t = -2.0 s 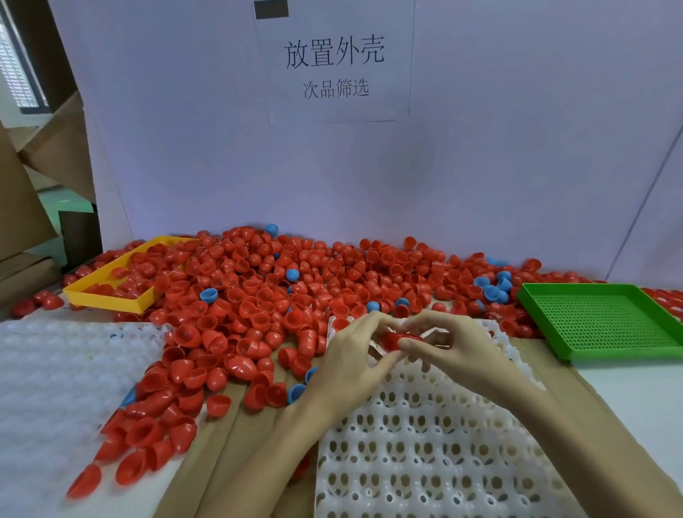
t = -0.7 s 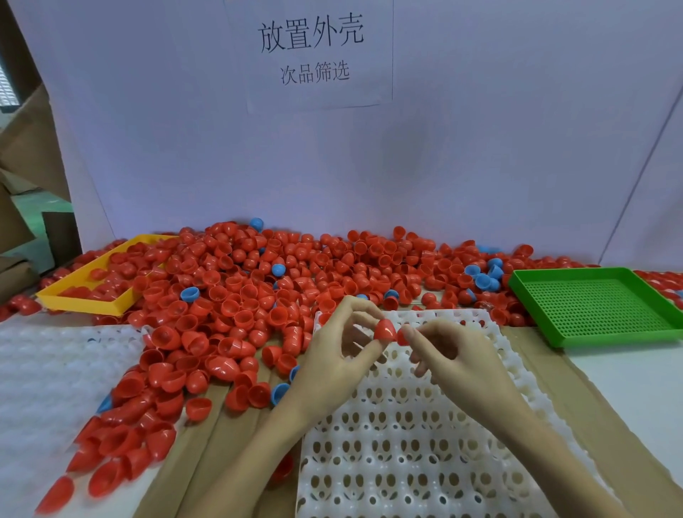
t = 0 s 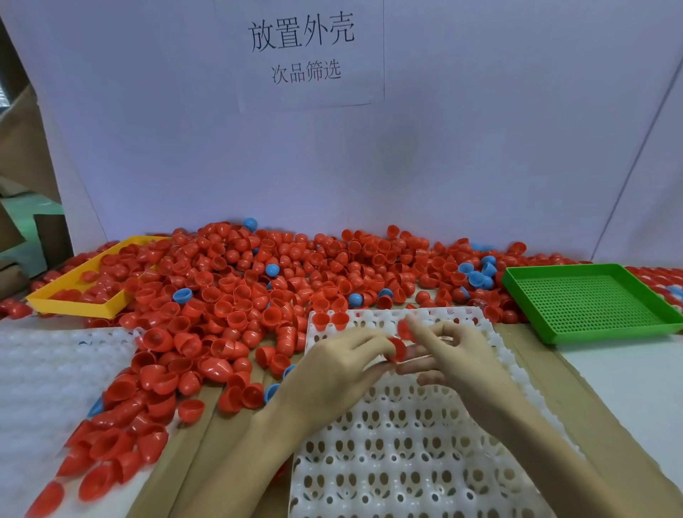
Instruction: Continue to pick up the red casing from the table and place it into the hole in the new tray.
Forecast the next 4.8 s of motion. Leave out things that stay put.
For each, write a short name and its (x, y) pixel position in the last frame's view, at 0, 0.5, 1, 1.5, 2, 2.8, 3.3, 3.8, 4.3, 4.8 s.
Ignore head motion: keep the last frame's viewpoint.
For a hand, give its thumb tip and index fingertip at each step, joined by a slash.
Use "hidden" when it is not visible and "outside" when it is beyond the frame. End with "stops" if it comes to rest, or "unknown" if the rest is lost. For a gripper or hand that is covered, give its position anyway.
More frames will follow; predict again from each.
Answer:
red plastic casing: (395, 349) (362, 319) (368, 320) stops
red plastic casing: hidden hidden hidden hidden (387, 339) (293, 287) hidden hidden hidden hidden
left hand: (389, 362)/(389, 349) (366, 325)/(360, 306) (329, 308)/(322, 297) (331, 303)/(335, 288) (394, 354)/(372, 348) (301, 290)/(287, 274) (307, 290)/(306, 285) (320, 286)/(300, 281) (305, 280)/(305, 280) (315, 293)/(333, 291)
right hand: (408, 311)/(406, 337) (420, 319)/(410, 326) (415, 325)/(406, 332) (418, 326)/(406, 330) (400, 331)/(389, 311) (409, 322)/(406, 304) (409, 335)/(395, 327) (421, 328)/(404, 329) (425, 328)/(407, 331) (407, 329)/(396, 317)

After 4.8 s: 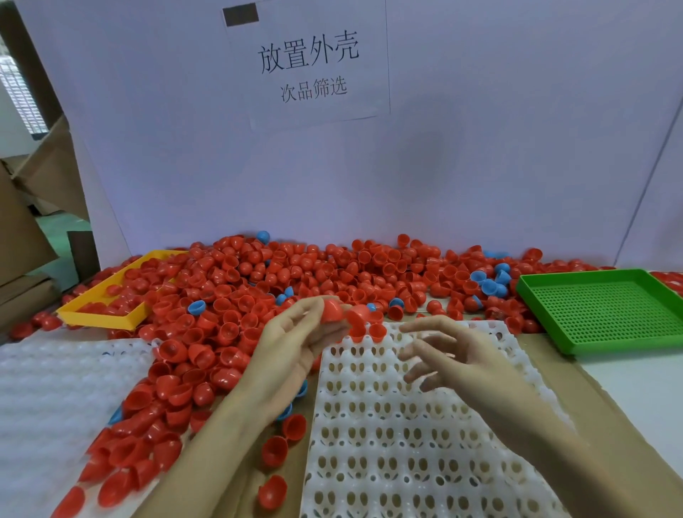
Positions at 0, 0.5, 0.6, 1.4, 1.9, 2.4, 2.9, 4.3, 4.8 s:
red plastic casing: hidden hidden hidden hidden (399, 341) (406, 342) (403, 343) (413, 327) (395, 331)
red plastic casing: hidden hidden hidden hidden (383, 364) (378, 348) (374, 342) hidden hidden
left hand: (321, 304)/(339, 302) (278, 300)/(277, 280) (279, 295)/(277, 278) (320, 282)/(319, 274) (395, 372)/(384, 340) (381, 361)/(373, 325) (386, 364)/(377, 320) (382, 379)/(383, 354) (380, 378)/(382, 354)
right hand: (413, 340)/(401, 328) (412, 344)/(398, 330) (413, 345)/(399, 333) (419, 348)/(400, 350) (401, 351)/(405, 283) (400, 357)/(395, 330) (406, 343)/(395, 324) (425, 319)/(423, 299) (410, 316)/(392, 301)

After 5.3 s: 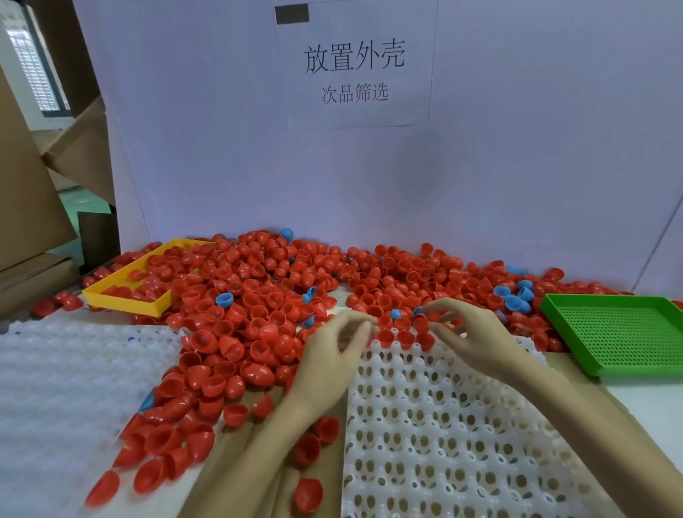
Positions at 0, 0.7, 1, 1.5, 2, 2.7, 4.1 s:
red plastic casing: hidden hidden (389, 351) (431, 366) (433, 365) hidden hidden
red plastic casing: hidden hidden hidden (414, 387) (421, 349) (333, 316) (413, 306)
left hand: (368, 325)/(377, 320) (324, 336)/(329, 311) (395, 364)/(398, 316) (424, 378)/(419, 334) (417, 362)/(414, 339) (331, 326)/(328, 303) (409, 324)/(410, 299)
right hand: (431, 324)/(421, 308) (461, 364)/(445, 352) (444, 382)/(430, 351) (438, 375)/(432, 352) (436, 380)/(436, 359) (416, 368)/(410, 326) (462, 337)/(451, 313)

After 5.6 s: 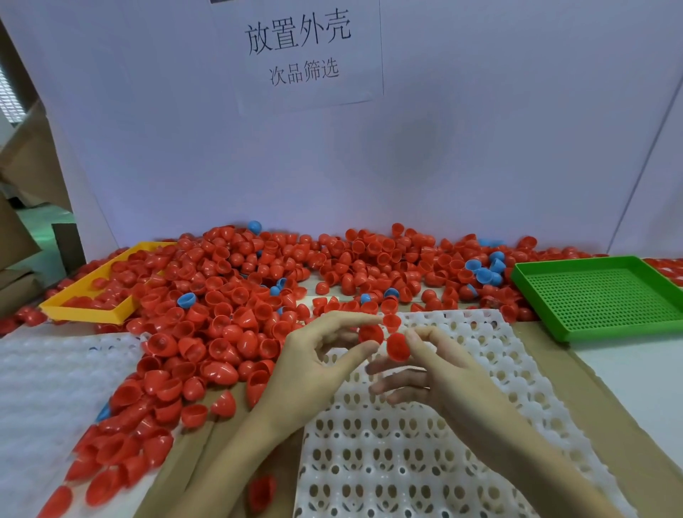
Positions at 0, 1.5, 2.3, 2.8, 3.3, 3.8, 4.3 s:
red plastic casing: (398, 346) (412, 321) stops
red plastic casing: hidden hidden hidden (397, 337) (395, 335) (448, 321) (432, 321)
red plastic casing: hidden hidden (303, 299) (371, 322) (371, 318) hidden hidden
left hand: (374, 344)/(379, 319) (314, 300)/(313, 292) (303, 298)/(309, 291) (365, 317)/(377, 315) (370, 323)/(376, 302) (391, 370)/(390, 351) (356, 330)/(369, 326)
right hand: (402, 327)/(387, 341) (446, 317)/(442, 307) (420, 335)/(409, 324) (395, 353)/(391, 326) (395, 349)/(390, 319) (447, 315)/(451, 321) (435, 301)/(435, 305)

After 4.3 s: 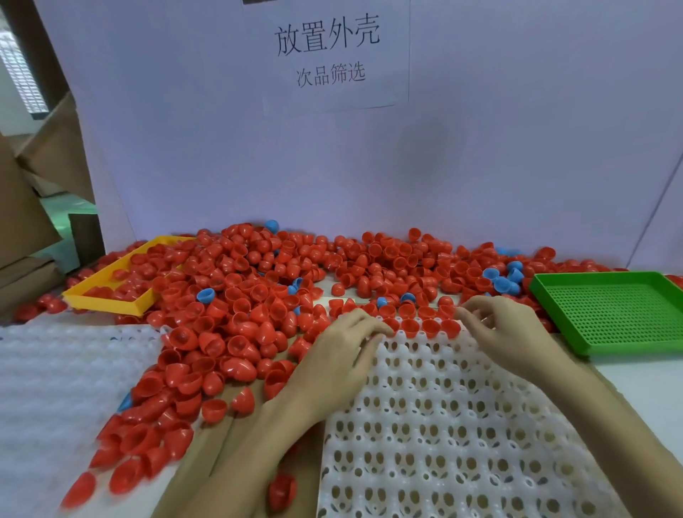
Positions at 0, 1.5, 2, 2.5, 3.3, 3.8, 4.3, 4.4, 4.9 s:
red plastic casing: hidden (368, 322) (393, 330) hidden hidden hidden hidden hidden hidden
red plastic casing: hidden hidden (422, 337) hidden hidden hidden (426, 358) (428, 358) (397, 351)
red plastic casing: hidden hidden hidden hidden hidden hidden (395, 355) (396, 352) (382, 326)
left hand: (377, 334)/(390, 330) (373, 333)/(379, 307) (398, 342)/(390, 308) (295, 307)/(286, 278) (350, 282)/(346, 268) (402, 333)/(403, 316) (402, 368)/(388, 323) (405, 364)/(390, 326) (386, 337)/(396, 319)
right hand: (455, 308)/(454, 313) (432, 334)/(432, 296) (418, 354)/(412, 327) (432, 337)/(422, 324) (446, 333)/(430, 331) (440, 330)/(440, 304) (412, 368)/(408, 347) (412, 365)/(413, 339) (410, 360)/(400, 336)

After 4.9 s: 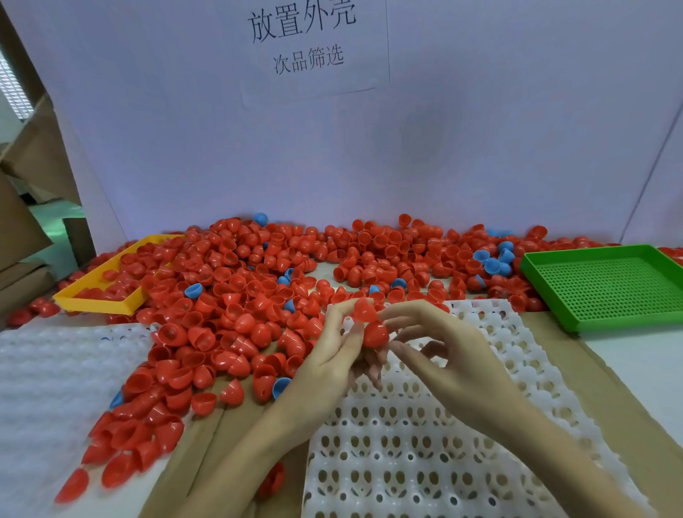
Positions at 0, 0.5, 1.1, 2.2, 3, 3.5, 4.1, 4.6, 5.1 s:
red plastic casing: (376, 335) (455, 288) (457, 308) (462, 311) (462, 311) (462, 311) hidden hidden hidden
red plastic casing: hidden hidden hidden hidden (415, 334) (385, 331) (400, 352) (394, 326) (403, 346)
red plastic casing: hidden hidden hidden hidden (434, 360) (441, 355) (422, 333) (415, 330) (410, 335)
left hand: (367, 323)/(379, 304) (377, 351)/(383, 334) (380, 363)/(387, 346) (362, 270)/(362, 283) (415, 339)/(429, 324) (403, 333)/(392, 322) (415, 359)/(402, 321) (409, 333)/(396, 309) (425, 360)/(408, 323)
right hand: (392, 344)/(380, 320) (455, 304)/(450, 280) (477, 307)/(459, 306) (478, 320)/(450, 306) (429, 341)/(421, 312) (436, 340)/(423, 342) (421, 351)/(409, 319) (419, 335)/(410, 311) (447, 338)/(412, 340)

